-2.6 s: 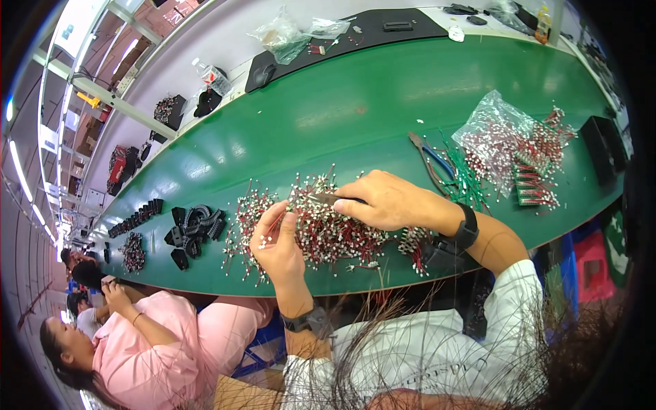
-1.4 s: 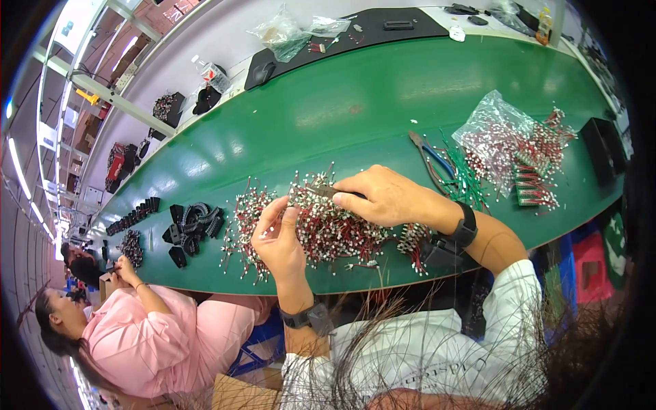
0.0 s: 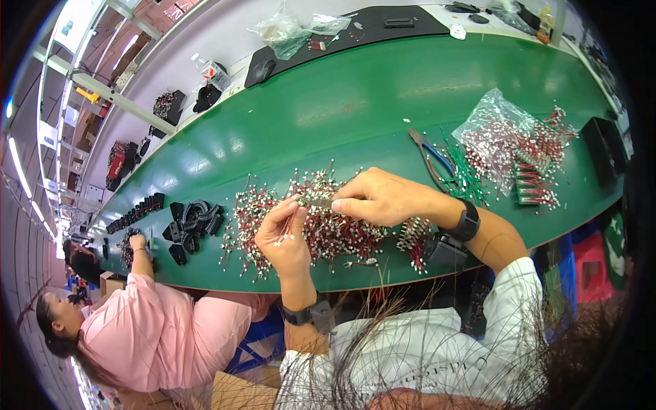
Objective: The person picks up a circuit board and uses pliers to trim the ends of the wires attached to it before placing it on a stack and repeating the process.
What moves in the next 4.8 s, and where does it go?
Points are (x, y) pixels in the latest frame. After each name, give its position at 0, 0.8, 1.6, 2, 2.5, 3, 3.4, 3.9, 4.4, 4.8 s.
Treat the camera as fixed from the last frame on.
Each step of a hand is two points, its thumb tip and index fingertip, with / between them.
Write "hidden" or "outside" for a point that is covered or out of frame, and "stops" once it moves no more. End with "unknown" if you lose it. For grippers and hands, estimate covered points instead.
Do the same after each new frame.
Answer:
blue-handled pliers: (330, 204) (329, 204) (334, 201) (334, 201) (330, 208) (333, 197) (334, 204) (330, 208) (343, 189) (352, 158)
circuit board strip with red wires: (292, 215) (294, 215) (293, 212) (294, 213) (290, 216) (289, 211) (299, 212) (295, 216) (281, 196) hidden
left hand: (303, 210)/(292, 203) (305, 210)/(293, 202) (301, 206)/(292, 199) (304, 209)/(294, 200) (296, 213)/(287, 206) (297, 213)/(287, 202) (301, 213)/(295, 206) (302, 213)/(294, 208) (286, 206)/(277, 198) (371, 242)/(367, 226)
right hand: (339, 208)/(347, 214) (338, 207)/(343, 209) (338, 209)/(335, 201) (339, 207)/(337, 200) (338, 213)/(346, 218) (340, 204)/(338, 197) (341, 211)/(340, 206) (339, 212)/(344, 214) (346, 199)/(348, 195) (363, 172)/(362, 155)

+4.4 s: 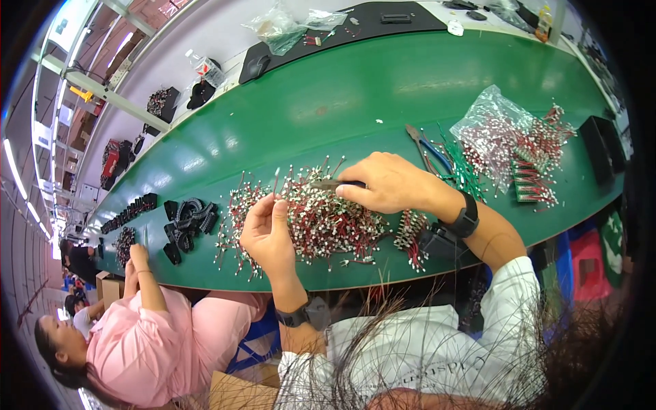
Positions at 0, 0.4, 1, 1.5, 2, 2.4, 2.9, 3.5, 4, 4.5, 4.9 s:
blue-handled pliers: (338, 184) (348, 153) (361, 127) (361, 128) (374, 103) (385, 95) (343, 192) (338, 195) (327, 209) (332, 211) (341, 179)
circuit board strip with red wires: hidden hidden hidden hidden (402, 189) (330, 211) (328, 235) (297, 226) (284, 229) (289, 231) (275, 219)
left hand: (280, 202)/(271, 194) (367, 239)/(363, 222) (421, 232)/(424, 212) (423, 203)/(421, 196) (405, 182)/(407, 172) (326, 202)/(320, 177) (312, 208)/(321, 184) (323, 213)/(312, 202) (296, 219)/(285, 214) (305, 218)/(299, 215) (287, 209)/(277, 199)
right hand: (342, 195)/(344, 190) (359, 167)/(358, 150) (365, 137)/(358, 126) (363, 139)/(359, 124) (376, 109)/(364, 99) (382, 108)/(370, 96) (339, 222)/(333, 203) (335, 209)/(321, 189) (338, 218)/(331, 203) (336, 217)/(349, 219) (348, 188)/(344, 176)

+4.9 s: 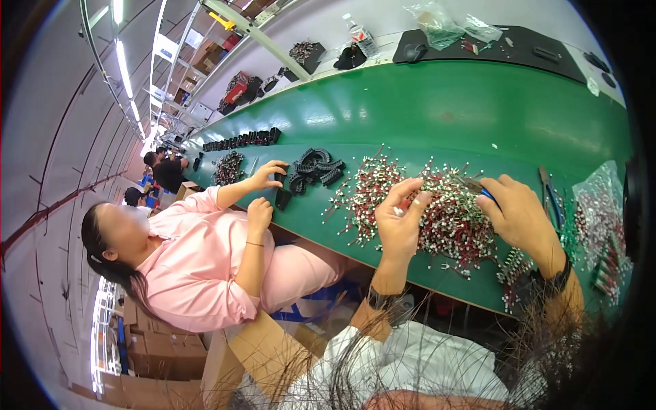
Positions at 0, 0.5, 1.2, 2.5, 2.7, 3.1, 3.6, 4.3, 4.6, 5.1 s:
blue-handled pliers: (482, 191) (473, 207) (472, 209) (474, 215) (471, 212) (465, 216) (463, 218) (467, 203) (476, 195) (470, 196)
circuit board strip with red wires: (411, 199) (430, 206) (425, 208) (430, 211) (414, 213) (420, 214) (413, 217) (419, 204) (421, 205) (431, 205)
left hand: (426, 196)/(420, 183) (441, 203)/(441, 195) (434, 205)/(435, 195) (439, 208)/(439, 200) (432, 210)/(430, 201) (428, 211)/(426, 204) (429, 215)/(427, 209) (428, 205)/(422, 194) (431, 204)/(425, 195) (443, 209)/(438, 197)
right hand: (485, 201)/(484, 189) (475, 216)/(473, 207) (475, 218)/(474, 213) (477, 224)/(475, 214) (475, 223)/(473, 212) (470, 227)/(468, 213) (466, 228)/(466, 225) (471, 213)/(473, 201) (477, 209)/(484, 186) (472, 211)/(476, 186)

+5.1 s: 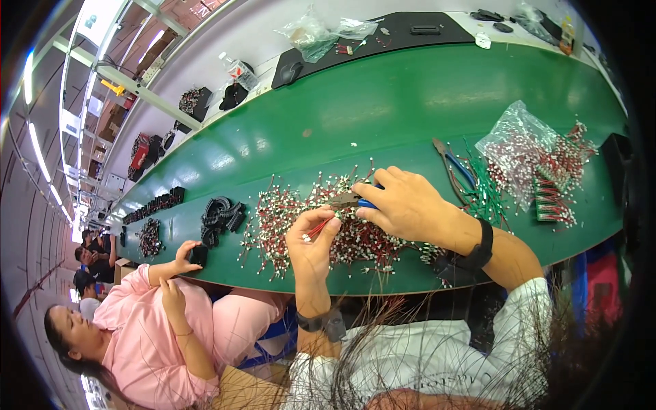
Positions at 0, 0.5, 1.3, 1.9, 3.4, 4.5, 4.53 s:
blue-handled pliers: (358, 200) (360, 199) (357, 208) (357, 211) (370, 188) (360, 180) (359, 178)
circuit board strip with red wires: (323, 222) (313, 215) (308, 216) (317, 221) (308, 217) hidden hidden
left hand: (336, 221)/(328, 212) (324, 209)/(316, 204) (318, 212)/(310, 205) (327, 216)/(318, 209) (316, 212)/(305, 205) (328, 194)/(317, 190) (337, 187)/(326, 183)
right hand: (365, 213)/(361, 188) (367, 211)/(364, 191) (364, 218)/(372, 221) (362, 221)/(362, 210) (375, 200)/(377, 179) (360, 196)/(372, 183) (365, 193)/(376, 181)

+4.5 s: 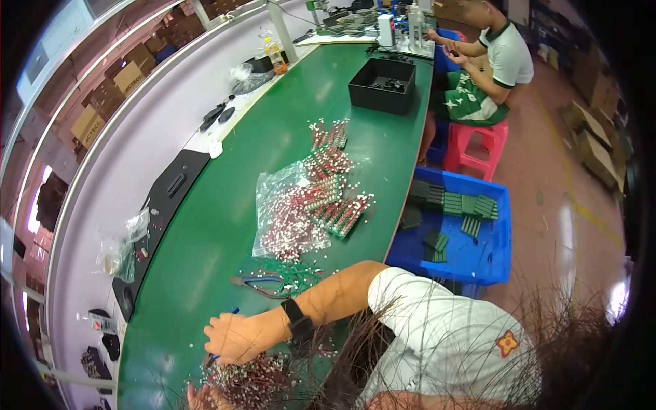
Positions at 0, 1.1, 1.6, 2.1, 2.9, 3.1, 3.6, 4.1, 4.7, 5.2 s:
blue-handled pliers: (213, 357) (221, 376) (220, 375) (224, 379) (214, 339) (219, 342) (214, 351) (212, 346) (209, 344) (193, 332)
circuit board strip with red wires: (294, 349) (294, 349) (294, 349) (294, 349) (294, 349) (294, 349) (294, 349) (271, 346) (294, 332) (236, 364)
left hand: (209, 374)/(203, 377) (214, 397)/(205, 397) (214, 395)/(207, 396) (218, 397)/(210, 398) (264, 383)/(242, 378) (312, 356)/(294, 349) (302, 369)/(284, 355) (297, 356)/(277, 349) (320, 340)/(305, 326) (236, 371)/(233, 365)
right hand: (226, 362)/(225, 347) (226, 381)/(223, 371) (227, 381)/(224, 369) (229, 383)/(231, 376) (225, 343)/(219, 328) (229, 345)/(223, 330) (225, 355)/(214, 340) (223, 349)/(216, 334) (220, 350)/(217, 332) (203, 335)/(192, 318)

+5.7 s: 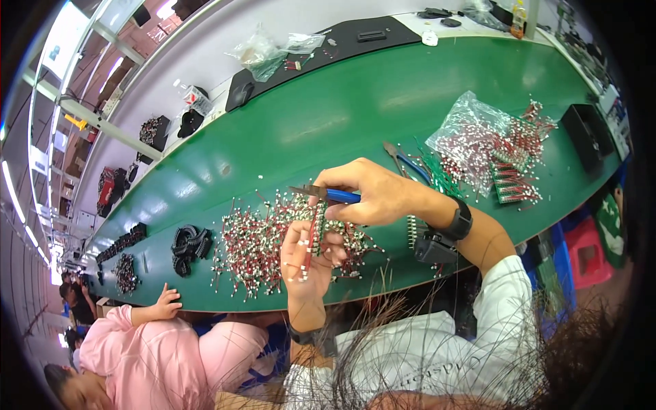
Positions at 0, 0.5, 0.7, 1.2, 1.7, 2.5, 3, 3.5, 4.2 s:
blue-handled pliers: (330, 195) (324, 215) (319, 219) (313, 229) (303, 229) (306, 233) (307, 235) (324, 203) (317, 228)
circuit board strip with red wires: (317, 228) (295, 246) (284, 247) (263, 255) (254, 261) (263, 257) (268, 254) stops
left hand: (297, 235)/(310, 226) (319, 240)/(302, 226) (309, 240)/(289, 229) (282, 245)/(263, 236) (267, 250)/(254, 239) (370, 180)/(364, 168) (285, 247)/(271, 241) (282, 249)/(271, 240) (289, 242)/(276, 237)
right hand: (331, 218)/(317, 201) (322, 241)/(314, 221) (315, 239)/(306, 219) (317, 242)/(310, 230) (304, 245)/(313, 236) (302, 234)/(323, 223) (315, 243)/(334, 242) (324, 214)/(330, 198) (320, 239)/(332, 234)

